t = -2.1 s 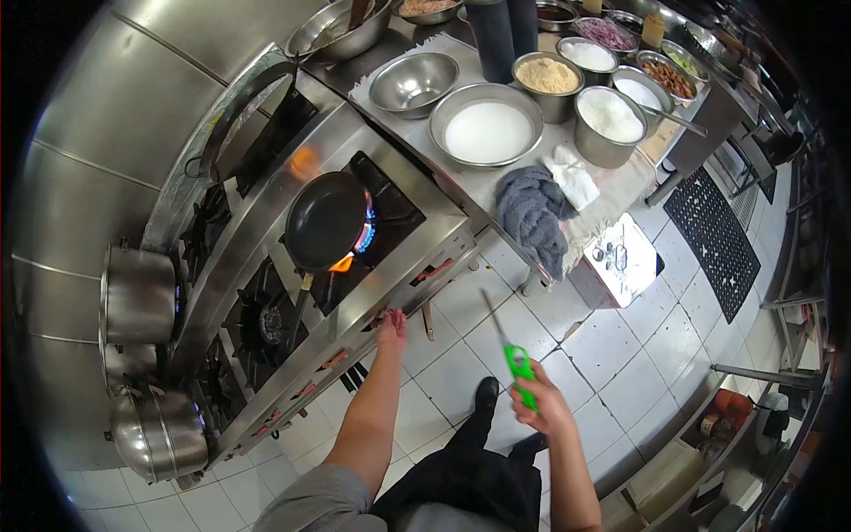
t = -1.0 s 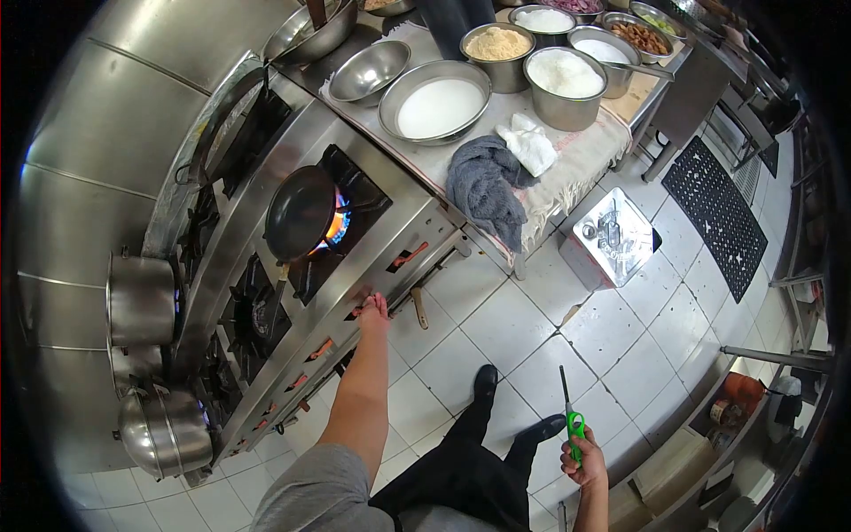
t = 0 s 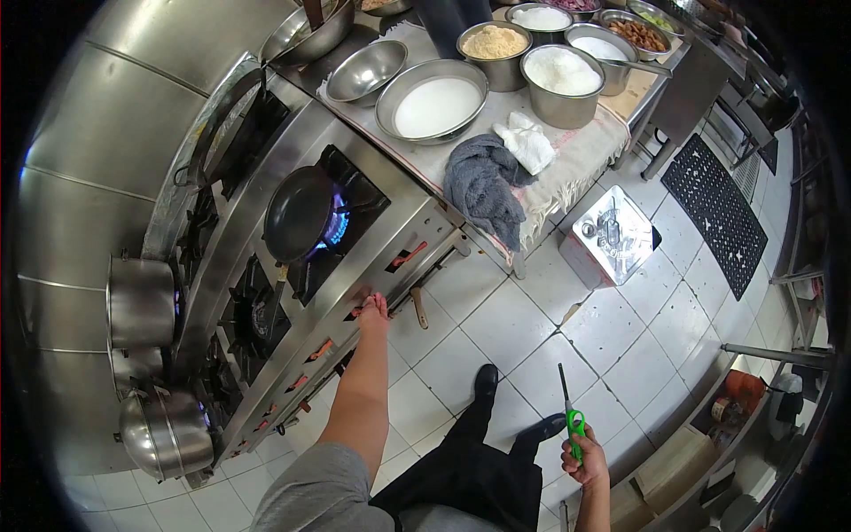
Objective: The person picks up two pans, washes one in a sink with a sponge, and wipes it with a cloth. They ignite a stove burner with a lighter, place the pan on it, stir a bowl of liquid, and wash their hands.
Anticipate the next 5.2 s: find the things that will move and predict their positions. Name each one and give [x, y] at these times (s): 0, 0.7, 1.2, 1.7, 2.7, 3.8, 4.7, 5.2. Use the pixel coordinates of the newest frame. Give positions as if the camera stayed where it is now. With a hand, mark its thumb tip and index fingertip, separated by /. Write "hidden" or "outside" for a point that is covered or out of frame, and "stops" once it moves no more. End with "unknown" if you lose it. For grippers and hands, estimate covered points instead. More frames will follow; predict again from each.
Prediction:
green long-neck lighter: [574, 424] [575, 423] [574, 422] [574, 422] [574, 422] [648, 471] hidden hidden
left hand: [367, 296]/[370, 295] [368, 296]/[372, 295] [369, 296]/[368, 295] [367, 297]/[370, 296] [368, 296]/[368, 296] [516, 414]/[510, 420] [668, 354]/[654, 360] [697, 429]/[688, 422]

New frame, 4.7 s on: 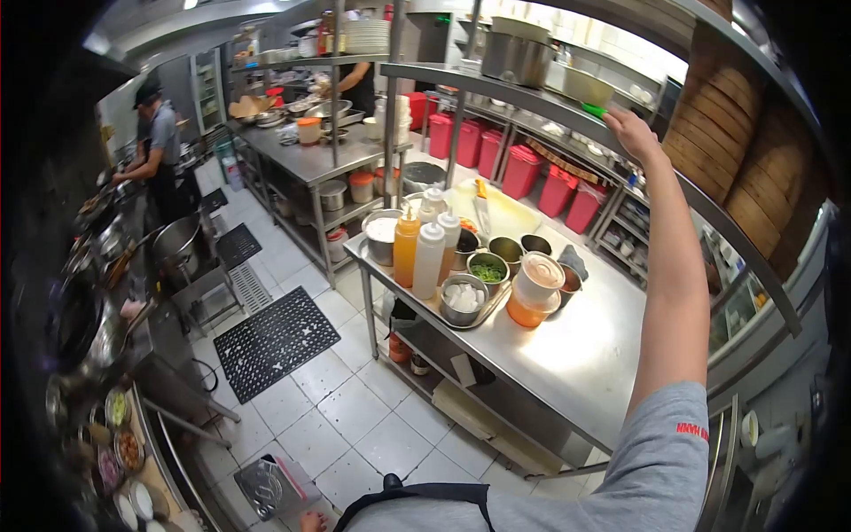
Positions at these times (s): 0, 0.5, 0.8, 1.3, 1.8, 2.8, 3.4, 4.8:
left hand: [323, 502]/[331, 508] [393, 454]/[388, 462] [459, 467]/[449, 471] [692, 445]/[699, 424] [705, 396]/[704, 390] [689, 384]/[688, 393] [693, 385]/[691, 391] unknown
right hand: [604, 119]/[605, 111] [550, 502]/[553, 491] outside [638, 523]/[637, 519] [695, 492]/[693, 489] [758, 438]/[755, 440] [753, 444]/[750, 448] unknown

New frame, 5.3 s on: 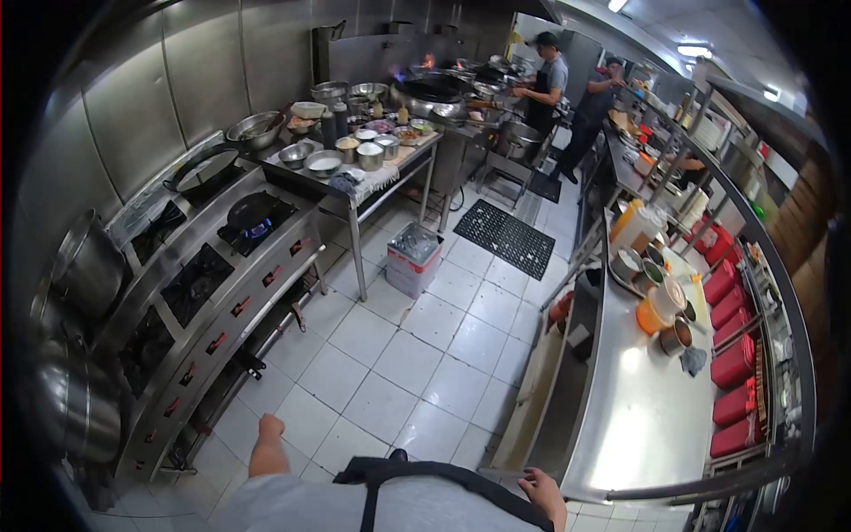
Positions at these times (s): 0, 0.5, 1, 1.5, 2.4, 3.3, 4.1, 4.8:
left hand: [281, 424]/[276, 420] [350, 440]/[350, 441] [377, 345]/[374, 342] [380, 196]/[380, 186] [446, 327]/[429, 333] [479, 335]/[475, 347] [488, 344]/[491, 354] [443, 371]/[444, 383]
right hand: [518, 483]/[526, 472] [519, 390]/[524, 385] [490, 269]/[488, 265] [473, 226]/[471, 225] [403, 121]/[402, 123] [418, 124]/[413, 128] [417, 119]/[414, 122] [421, 125]/[417, 128]

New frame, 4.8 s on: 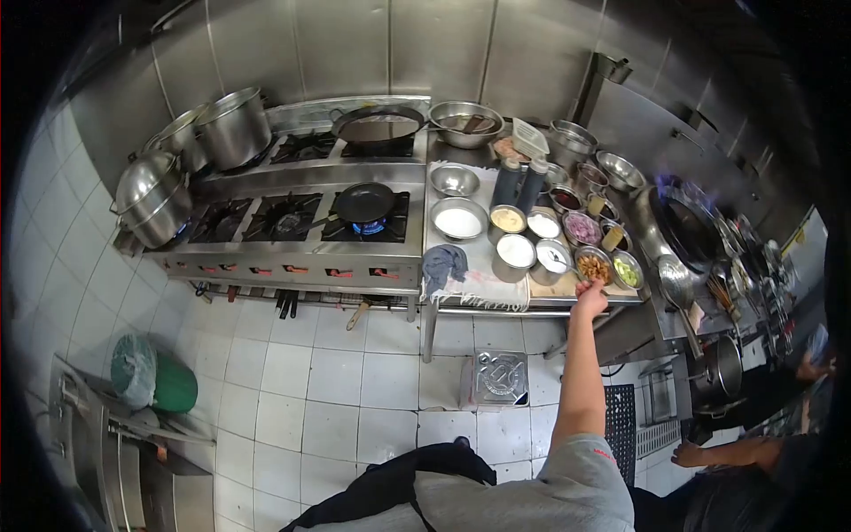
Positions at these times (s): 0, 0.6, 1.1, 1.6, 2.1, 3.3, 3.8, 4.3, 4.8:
white cloth: hidden [314, 486] [321, 502] [302, 528] outside outside hidden hidden hidden
metal spoon: [572, 267] [563, 260] [570, 255] [371, 313] [165, 365] hidden hidden [208, 416] [281, 381]

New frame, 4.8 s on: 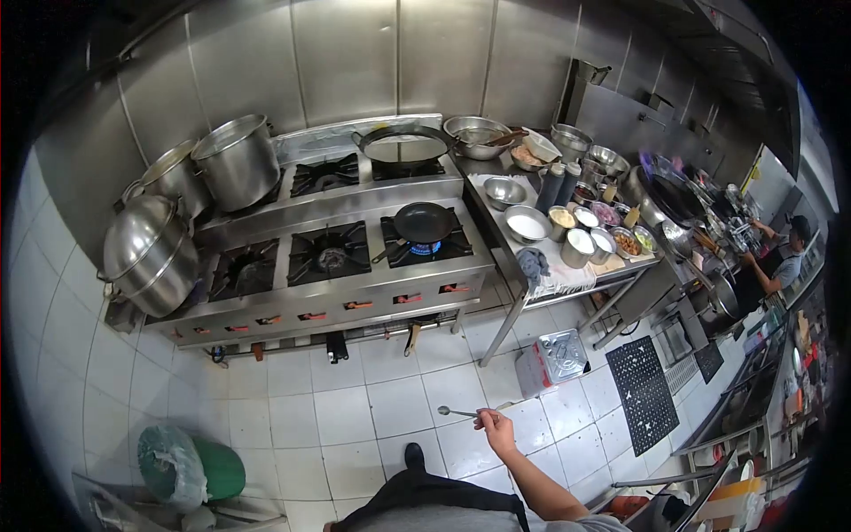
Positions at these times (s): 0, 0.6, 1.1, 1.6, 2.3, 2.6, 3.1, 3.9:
white cloth: hidden [351, 414] [394, 449] [447, 485] outside outside outside hidden
metal spoon: [459, 412] [644, 312] [615, 238] hidden hidden hidden hidden hidden
left hand: [343, 511]/[343, 514] [344, 402]/[343, 404] [412, 464]/[409, 467] [427, 469]/[425, 477] outside outside outside unknown
right hand: [484, 413]/[479, 413] [652, 321]/[649, 320] [624, 237]/[623, 241] [583, 284]/[583, 276] [386, 411]/[383, 406] [361, 433]/[357, 428] outside unknown

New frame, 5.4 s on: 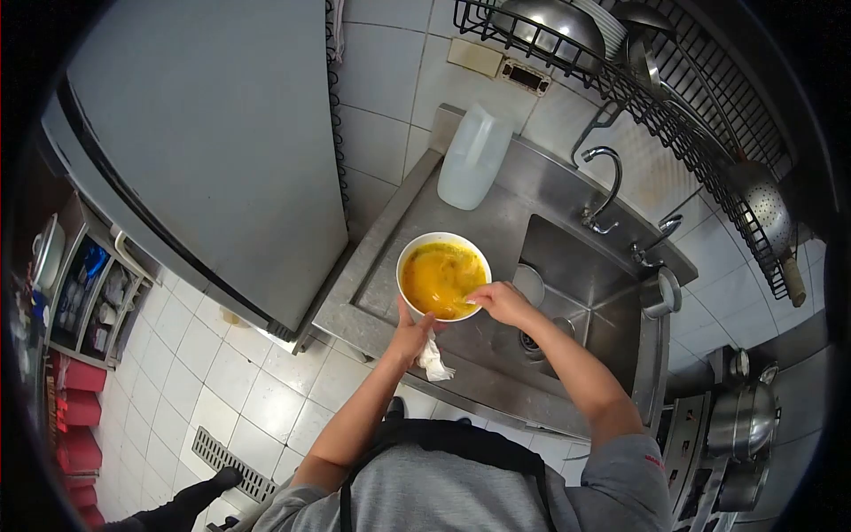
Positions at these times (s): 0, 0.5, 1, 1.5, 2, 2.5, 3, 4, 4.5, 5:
metal fork: [465, 299] [464, 302] [472, 288] [473, 269] [476, 278] [468, 303] [467, 302] [474, 271] [472, 292] [465, 304]

